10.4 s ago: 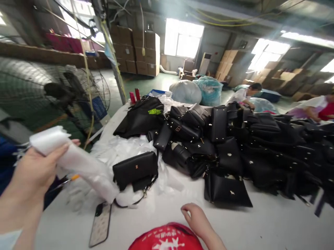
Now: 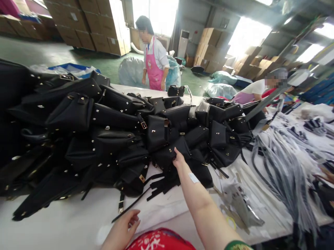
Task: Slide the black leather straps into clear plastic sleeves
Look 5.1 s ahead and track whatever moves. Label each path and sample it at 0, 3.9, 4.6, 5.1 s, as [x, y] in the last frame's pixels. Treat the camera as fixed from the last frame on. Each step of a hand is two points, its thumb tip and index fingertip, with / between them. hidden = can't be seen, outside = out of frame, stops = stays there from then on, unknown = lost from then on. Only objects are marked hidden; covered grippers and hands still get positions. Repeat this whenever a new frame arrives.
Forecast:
black handbag with gold clasp: [166, 158] [153, 241] [139, 229] [145, 213]
left hand: [137, 222]/[140, 215] [147, 217]/[150, 206] [143, 193]/[143, 190] [143, 192]/[143, 189]

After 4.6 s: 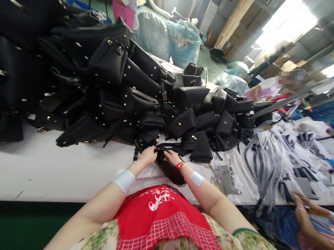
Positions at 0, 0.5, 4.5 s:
black handbag with gold clasp: [169, 167] [169, 165] [198, 144]
left hand: [157, 152]/[157, 150] [157, 152]/[157, 150] [140, 158]/[135, 154]
right hand: [162, 152]/[163, 155] [162, 153]/[159, 155] [195, 157]/[196, 147]

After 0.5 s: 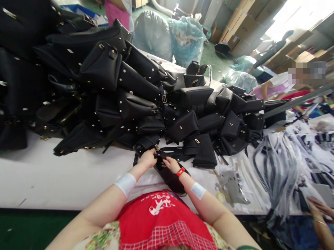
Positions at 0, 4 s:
black handbag with gold clasp: [170, 172] [201, 148]
left hand: [157, 158]/[157, 156] [137, 168]/[133, 163]
right hand: [162, 159]/[160, 161] [198, 163]/[200, 151]

